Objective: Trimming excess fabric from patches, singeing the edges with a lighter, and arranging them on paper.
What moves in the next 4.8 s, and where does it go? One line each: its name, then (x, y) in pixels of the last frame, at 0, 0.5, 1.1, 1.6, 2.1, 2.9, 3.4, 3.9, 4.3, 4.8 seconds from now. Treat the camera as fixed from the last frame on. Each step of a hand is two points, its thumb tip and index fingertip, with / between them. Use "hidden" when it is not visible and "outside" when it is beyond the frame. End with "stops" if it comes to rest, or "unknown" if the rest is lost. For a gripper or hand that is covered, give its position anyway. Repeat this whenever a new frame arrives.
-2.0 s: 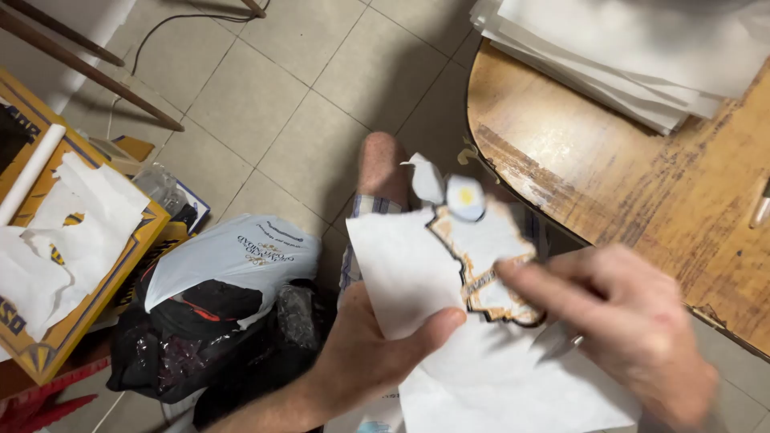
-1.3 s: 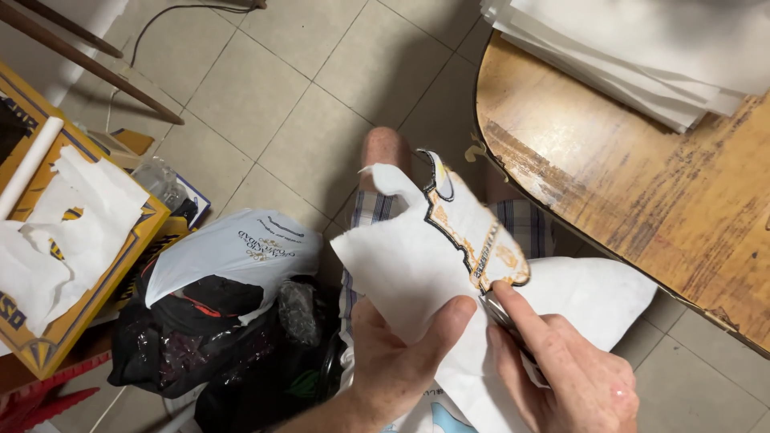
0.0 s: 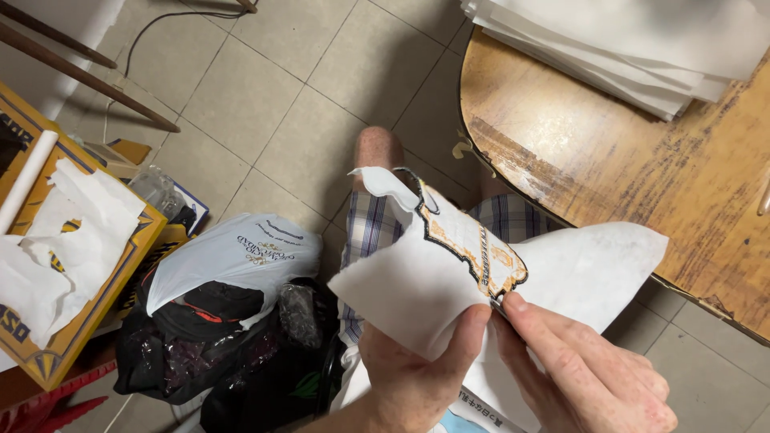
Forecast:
embroidered shield patch with Argentine flag: (467, 244) (475, 243) (473, 245) (469, 241) (482, 249) (503, 271) (508, 267) (505, 279) (497, 296) (492, 271)
white backing fabric sheet: (463, 301) (470, 299) (470, 298) (471, 300) (466, 313) (476, 320) (477, 327) (474, 330) (475, 334) (477, 311)
metal thread snips: (508, 319) (509, 316) (512, 318) (541, 335) (571, 352) (585, 378) (563, 378) (562, 396) (568, 405) (553, 363)
left hand: (482, 312)/(451, 286) (483, 312)/(456, 289) (489, 314)/(452, 288) (473, 308)/(458, 294) (477, 317)/(467, 321) (497, 345)/(498, 316) (502, 343)/(503, 307) (507, 360)/(498, 322) (507, 365)/(488, 361) (493, 327)/(449, 364)
right hand: (488, 320)/(512, 299) (499, 319)/(517, 300) (496, 325)/(519, 297) (527, 344)/(538, 304) (514, 334)/(511, 286) (566, 353)/(527, 318) (548, 357)/(522, 311) (555, 352)/(528, 323) (524, 344)/(530, 329) (539, 351)/(549, 314)

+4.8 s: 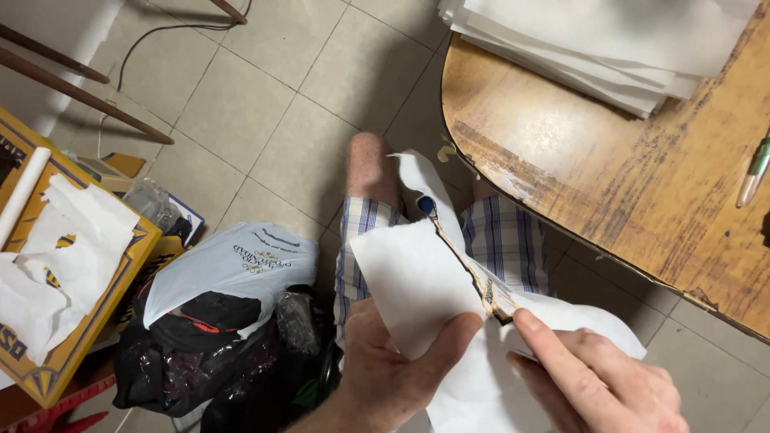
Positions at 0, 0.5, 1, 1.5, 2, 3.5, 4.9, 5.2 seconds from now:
embroidered shield patch with Argentine flag: (472, 271) (462, 265) (471, 269) (470, 270) (471, 274) (482, 302) (510, 309) (499, 289)
white backing fabric sheet: (457, 310) (453, 304) (454, 305) (451, 306) (451, 310) (469, 340) (480, 350) (457, 324)
metal thread snips: (532, 358) (511, 338) (544, 349) (543, 342) (546, 347) (559, 393) (592, 383) (570, 381)
left hand: (473, 325)/(432, 364) (473, 321)/(455, 343) (474, 328)/(453, 323) (474, 326)/(460, 324) (482, 334)/(456, 317) (510, 363)/(481, 352) (502, 387)/(490, 344) (478, 338)/(465, 344)
right hand: (519, 347)/(527, 311) (519, 342)/(508, 295) (507, 346)/(516, 318) (506, 338)/(515, 314) (508, 337)/(518, 315) (540, 375)/(536, 339) (546, 370)/(543, 346) (539, 400)/(505, 340)

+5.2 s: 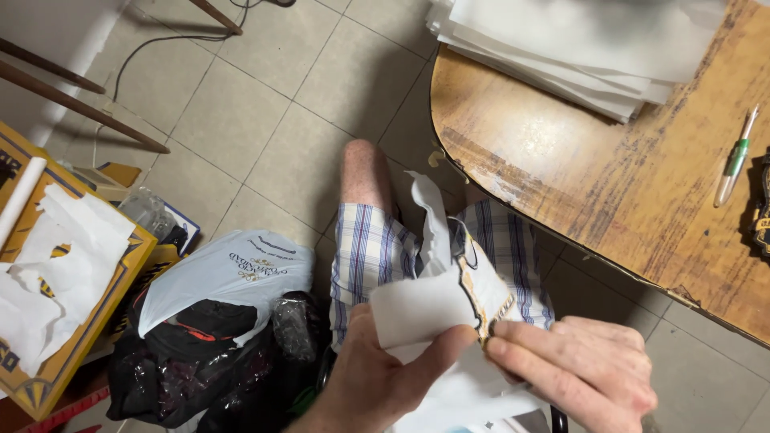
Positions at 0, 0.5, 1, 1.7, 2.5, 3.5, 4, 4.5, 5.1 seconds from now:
embroidered shield patch with Argentine flag: (484, 289) (456, 307) (459, 298) (446, 316) (438, 306) hidden hidden hidden (345, 239)
white backing fabric sheet: (445, 325) (442, 338) (438, 341) (429, 381) (434, 387) (166, 263) (97, 264) (48, 265) (80, 247)
metal thread snips: (553, 376) (514, 371) (504, 378) (494, 382) hidden hidden hidden hidden (411, 224)
left hand: (465, 337)/(453, 344) (462, 353)/(451, 331) (463, 351)/(454, 324) (449, 358)/(411, 356) (457, 355)/(441, 332) (23, 310)/(22, 296) unknown
right hand: (521, 394)/(490, 338) (515, 360)/(483, 324) (510, 432)/(483, 330) (505, 389)/(469, 335) outside/(456, 315) unknown

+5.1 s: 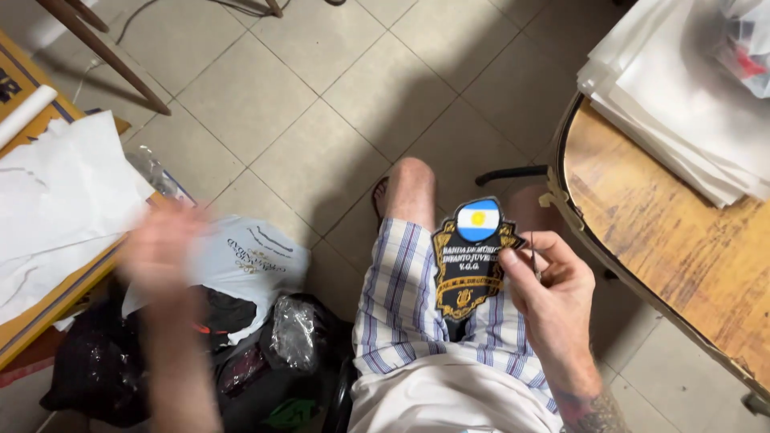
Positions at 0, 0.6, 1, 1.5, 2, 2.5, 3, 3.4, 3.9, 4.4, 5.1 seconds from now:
embroidered shield patch with Argentine flag: (474, 259) (577, 283) (609, 283) (637, 287) (635, 279) (665, 318) (652, 307) (636, 303) (624, 296) (653, 312) (656, 322)
metal thread snips: (533, 256) (629, 284) (719, 258) (721, 243) stops
white lighter with red button: hidden hidden outside outside outside outside outside outside (767, 298) outside outside
left hand: (183, 234)/(191, 218) (563, 257)/(561, 275) (582, 257)/(586, 271) (628, 291)/(619, 255) (627, 299)/(632, 259) (656, 350)/(646, 272) (645, 341)/(632, 264) (629, 326)/(622, 277) (616, 323)/(610, 283) (657, 342)/(615, 261) (671, 344)/(643, 279)
right hand: (507, 256)/(513, 249) (609, 276)/(604, 270) (726, 260)/(734, 240) outside unknown

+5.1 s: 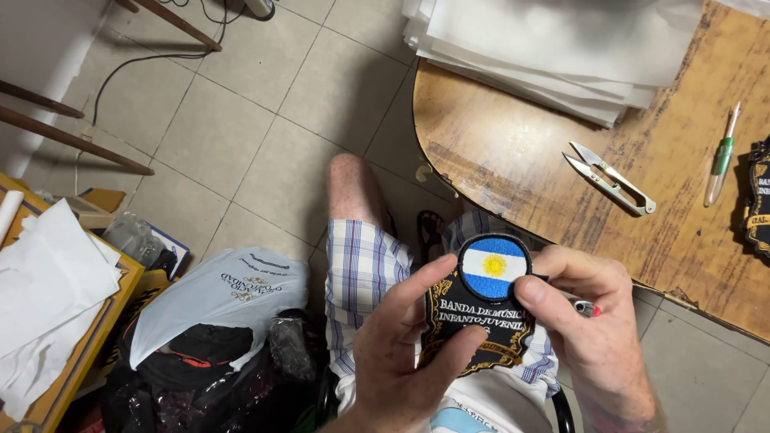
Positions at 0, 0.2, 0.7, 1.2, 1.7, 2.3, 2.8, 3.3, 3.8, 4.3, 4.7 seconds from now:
embroidered shield patch with Argentine flag: (481, 306) (476, 309) (477, 301) (473, 307) (452, 304) (457, 315) (457, 301) (446, 276) stops
white lighter with red button: (582, 308) (576, 304) (552, 302) (580, 293) (560, 302) (555, 294) (545, 278) (543, 244) (486, 250) (493, 267) (491, 275)
left hand: (480, 332)/(448, 266) (477, 335)/(413, 234) (473, 312)/(442, 334) (467, 313)/(444, 335) (463, 298)/(440, 313) (460, 305)/(436, 329) (441, 301)/(429, 299) (429, 289)/(421, 251) stops
right hand: (519, 285)/(519, 292) (511, 290)/(512, 277) (482, 285)/(484, 259) (519, 270)/(511, 258) (486, 281)/(489, 275) (488, 278)/(489, 269) (497, 263)/(485, 241) (532, 249)/(565, 240) (482, 267)/(502, 264) (485, 287)/(507, 289) (489, 288)/(508, 291)

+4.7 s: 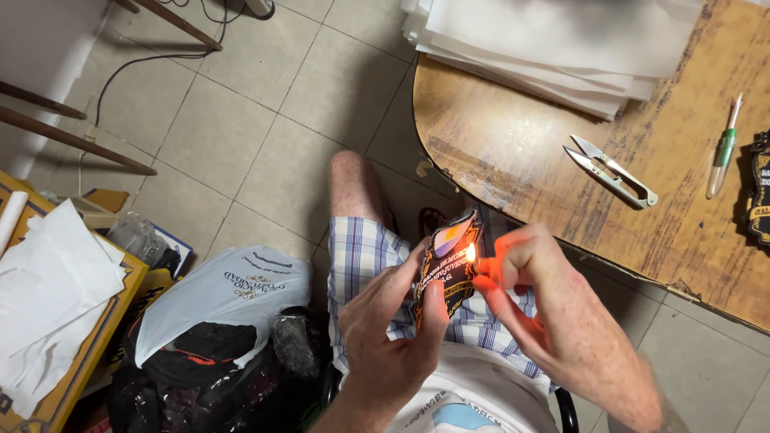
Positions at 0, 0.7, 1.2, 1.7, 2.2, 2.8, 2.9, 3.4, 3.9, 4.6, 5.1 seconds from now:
embroidered shield patch with Argentine flag: (449, 269) (450, 264) (443, 251) (443, 244) (446, 249) (443, 243) (442, 241) (443, 245) (435, 242) stops
white lighter with red button: (491, 268) (509, 258) (480, 248) (452, 268) (474, 232) (519, 266) (508, 271) (455, 273) (475, 259) (455, 281) (446, 292)
left hand: (431, 285)/(425, 247) (421, 282)/(418, 246) (434, 286)/(422, 232) (434, 292)/(426, 235) (436, 292)/(417, 238) (425, 277)/(402, 225) (418, 267)/(405, 223) (403, 255)/(412, 215) (395, 255)/(401, 215) (391, 261)/(397, 218) (387, 262)/(394, 221)
right hand: (490, 282)/(509, 285) (498, 273)/(535, 275) (471, 263)/(500, 274) (455, 285)/(472, 284) (471, 260)/(486, 259) (497, 266)/(535, 275) (490, 268)/(527, 281) (451, 298)/(469, 296) (466, 275)/(486, 280) (450, 300)/(464, 307) (442, 304)/(459, 312)

